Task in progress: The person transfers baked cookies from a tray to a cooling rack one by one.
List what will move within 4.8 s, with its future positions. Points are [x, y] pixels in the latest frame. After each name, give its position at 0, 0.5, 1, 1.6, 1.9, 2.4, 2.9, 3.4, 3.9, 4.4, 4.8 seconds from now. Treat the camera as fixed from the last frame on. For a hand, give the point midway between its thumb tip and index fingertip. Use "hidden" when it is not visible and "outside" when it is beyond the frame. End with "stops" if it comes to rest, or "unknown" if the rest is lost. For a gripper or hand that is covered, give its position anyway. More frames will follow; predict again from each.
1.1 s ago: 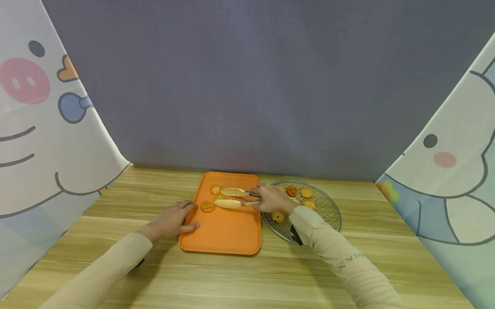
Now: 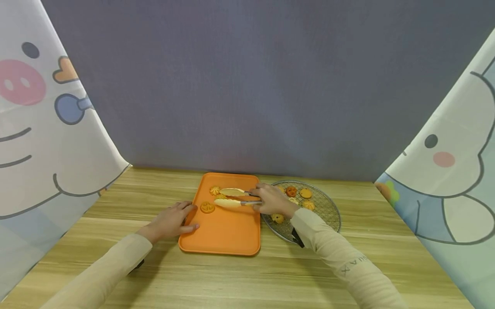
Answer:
yellow-tipped metal tongs: [248, 198] [260, 202] [276, 206] [296, 210] [307, 212] [319, 215] [325, 220] [326, 223] [326, 221] [312, 215] [294, 213]
yellow ridged flower cookie: [220, 197] [231, 201] [245, 202] [264, 205] [274, 206] [284, 208] [290, 213] [291, 215] stops
right hand: [249, 201] [262, 206] [280, 209] [302, 213] [314, 216] [328, 219] [333, 225] [333, 227] [333, 226] [320, 220] [300, 217]

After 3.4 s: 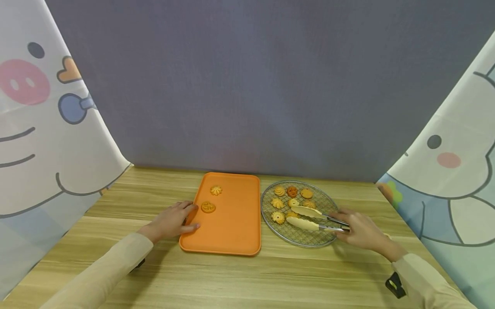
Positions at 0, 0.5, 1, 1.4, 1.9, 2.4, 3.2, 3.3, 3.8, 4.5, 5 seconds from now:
yellow-tipped metal tongs: [326, 223] [327, 221] [313, 216] [294, 213] [272, 211] [256, 208] [242, 206] [240, 206] [237, 204] [236, 204] [240, 202]
right hand: [334, 228] [333, 226] [321, 220] [301, 217] [277, 215] [258, 212] [242, 209] [241, 209] [237, 207] [237, 206] [241, 205]

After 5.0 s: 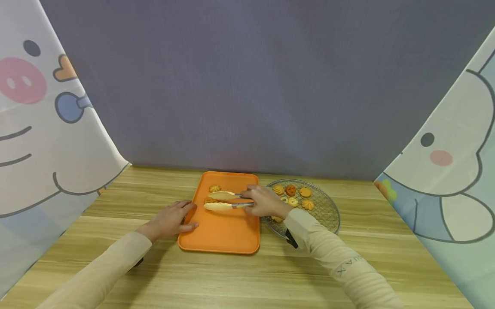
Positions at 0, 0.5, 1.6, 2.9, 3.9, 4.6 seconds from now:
yellow-tipped metal tongs: [239, 201] [250, 203] [285, 205] [331, 216] [341, 222] [340, 220]
round brown cookie: [211, 201] [220, 203] [254, 202] [296, 208] [305, 213] [306, 214]
right hand: [239, 204] [251, 207] [291, 208] [339, 221] [350, 229] [350, 227]

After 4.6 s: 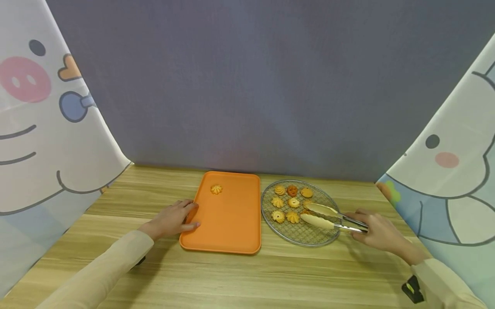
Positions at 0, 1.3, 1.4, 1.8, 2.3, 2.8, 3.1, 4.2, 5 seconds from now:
yellow-tipped metal tongs: [342, 221] [298, 209] [295, 207] [280, 201] [262, 195] [252, 192] [247, 190] [241, 190] [241, 190]
right hand: [352, 228] [304, 213] [301, 211] [285, 204] [265, 198] [254, 194] [249, 192] [241, 193] [242, 193]

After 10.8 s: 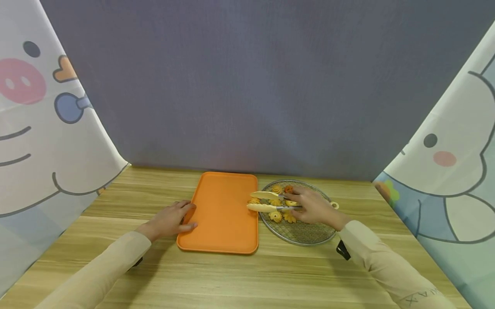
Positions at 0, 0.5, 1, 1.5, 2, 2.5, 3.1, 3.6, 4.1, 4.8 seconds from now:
yellow-tipped metal tongs: [283, 203] [303, 207] [321, 210] [337, 212] [349, 215] [355, 218] [354, 221] [355, 221] [355, 217] [358, 209]
yellow ridged flower cookie: [254, 202] [271, 203] [289, 204] [305, 204] [316, 205] [320, 208] [320, 211] stops
right hand: [288, 206] [309, 211] [329, 214] [346, 217] [359, 222] [366, 225] [365, 228] [366, 228] [367, 224] [368, 216]

